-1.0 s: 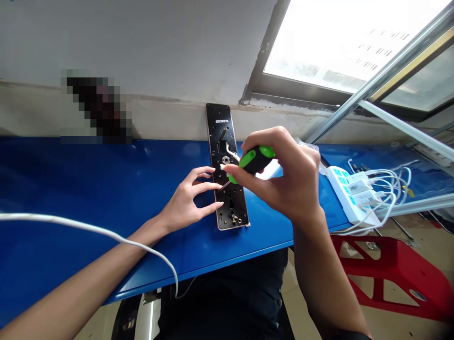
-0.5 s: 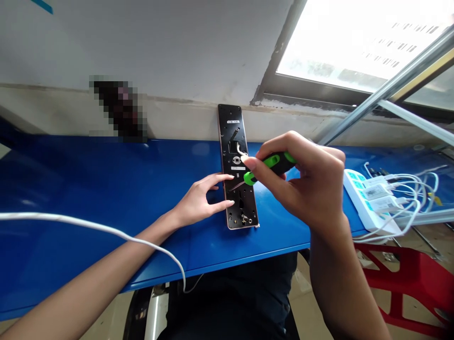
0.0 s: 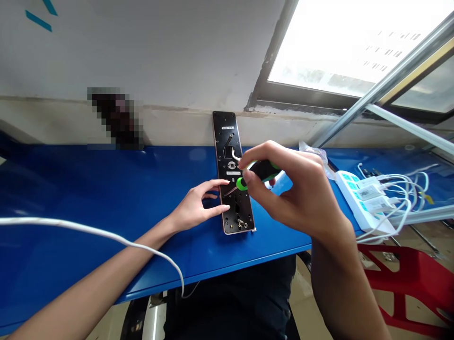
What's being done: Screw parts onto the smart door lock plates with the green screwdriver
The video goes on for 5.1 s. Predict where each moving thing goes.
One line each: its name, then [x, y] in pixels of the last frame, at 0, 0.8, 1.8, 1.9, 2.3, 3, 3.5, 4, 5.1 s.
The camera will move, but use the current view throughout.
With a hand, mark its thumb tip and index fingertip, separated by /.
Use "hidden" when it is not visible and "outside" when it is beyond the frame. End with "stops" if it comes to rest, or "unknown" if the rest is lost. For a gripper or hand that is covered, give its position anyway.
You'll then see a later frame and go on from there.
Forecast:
green and black screwdriver: [255, 175] [253, 176] [254, 169] [255, 172] [254, 169] stops
right hand: [246, 177]/[245, 174] [245, 167]/[233, 158] [247, 173]/[234, 151] [243, 172]/[238, 155] [246, 171]/[236, 146] [249, 174]/[238, 144] [248, 174]/[242, 150] [249, 176]/[244, 153] [245, 169]/[243, 148]

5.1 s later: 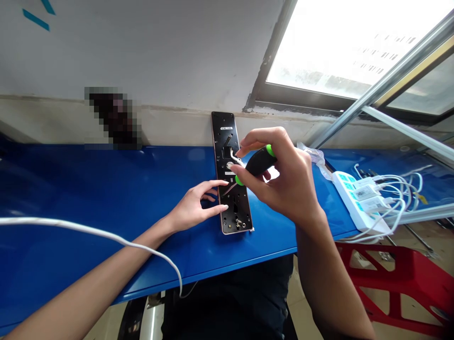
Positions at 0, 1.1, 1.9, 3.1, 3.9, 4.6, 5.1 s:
left hand: [228, 207]/[227, 184] [228, 207]/[227, 183] [227, 207]/[227, 183] [224, 200]/[224, 191] [221, 196]/[224, 195] stops
right hand: [244, 169]/[242, 149] [247, 175]/[243, 145] [246, 173]/[241, 140] [252, 171]/[254, 136] [256, 176]/[250, 142] stops

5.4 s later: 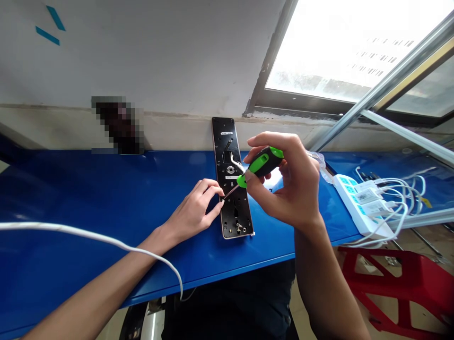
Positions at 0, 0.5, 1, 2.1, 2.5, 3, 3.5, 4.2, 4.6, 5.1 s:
right hand: [252, 180]/[248, 149] [250, 179]/[241, 151] [248, 181]/[238, 152] [246, 181]/[241, 146] [244, 181]/[240, 147] [245, 178]/[243, 143] [246, 180]/[240, 144] [242, 179]/[240, 145] stops

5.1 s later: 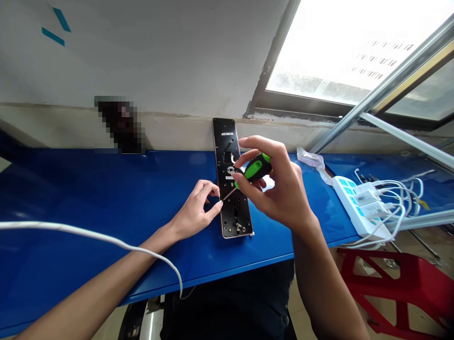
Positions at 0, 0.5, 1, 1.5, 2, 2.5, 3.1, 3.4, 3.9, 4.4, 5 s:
green and black screwdriver: [251, 173] [251, 172] [259, 169] [260, 170] [297, 166] [324, 174] [326, 176] [327, 177] [331, 180] [315, 176] [290, 175]
left hand: [222, 202]/[220, 198] [222, 203]/[220, 197] [222, 203]/[223, 196] [224, 201]/[224, 199] [243, 190]/[244, 191] [265, 185]/[267, 191] [267, 195]/[270, 195] [271, 195]/[271, 194] [267, 190]/[270, 192] [258, 203]/[258, 187] [229, 204]/[222, 192]
right hand: [243, 179]/[241, 145] [246, 180]/[240, 146] [255, 181]/[253, 142] [255, 183]/[257, 143] [284, 174]/[298, 138] [314, 183]/[320, 154] [315, 185]/[324, 158] [316, 186]/[326, 158] [320, 187]/[332, 160] [303, 185]/[315, 153] [275, 181]/[289, 154]

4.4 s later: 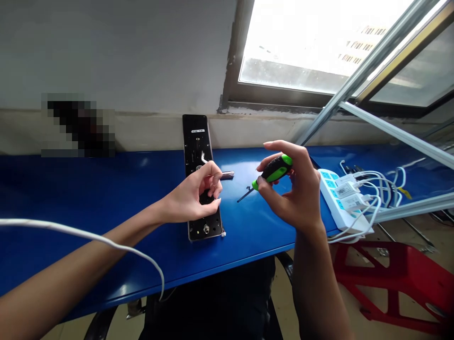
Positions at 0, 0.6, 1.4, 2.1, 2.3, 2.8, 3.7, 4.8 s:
green and black screwdriver: [270, 173] [232, 174] [209, 187] [210, 193] [217, 197] [203, 216] [187, 225] [193, 237]
left hand: [220, 204]/[216, 188] [191, 207]/[180, 194] [181, 209]/[168, 200] [180, 213]/[166, 204] [184, 213]/[170, 207] [183, 228]/[187, 226] [182, 233]/[188, 234] [185, 230]/[195, 226]
right hand: [262, 183]/[265, 149] [222, 181]/[227, 152] [205, 193]/[197, 162] [206, 201]/[197, 168] [216, 205]/[204, 173] [201, 224]/[186, 195] [187, 228]/[169, 214] [192, 232]/[166, 213]

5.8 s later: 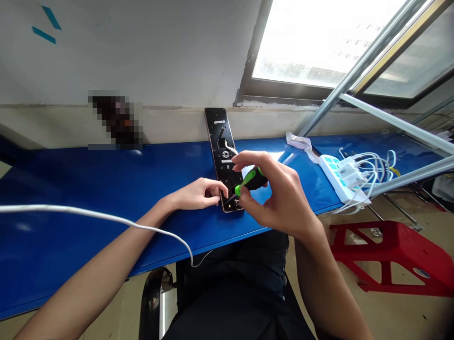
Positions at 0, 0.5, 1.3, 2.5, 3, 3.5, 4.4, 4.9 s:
green and black screwdriver: [250, 180] [249, 180] [250, 178] [250, 177] [250, 179] [254, 178] [252, 182] [283, 173]
right hand: [244, 188]/[233, 164] [242, 185]/[236, 159] [242, 188]/[240, 162] [243, 186]/[239, 164] [246, 187]/[242, 164] [244, 181]/[244, 166] [241, 192]/[243, 162] [268, 188]/[287, 154]

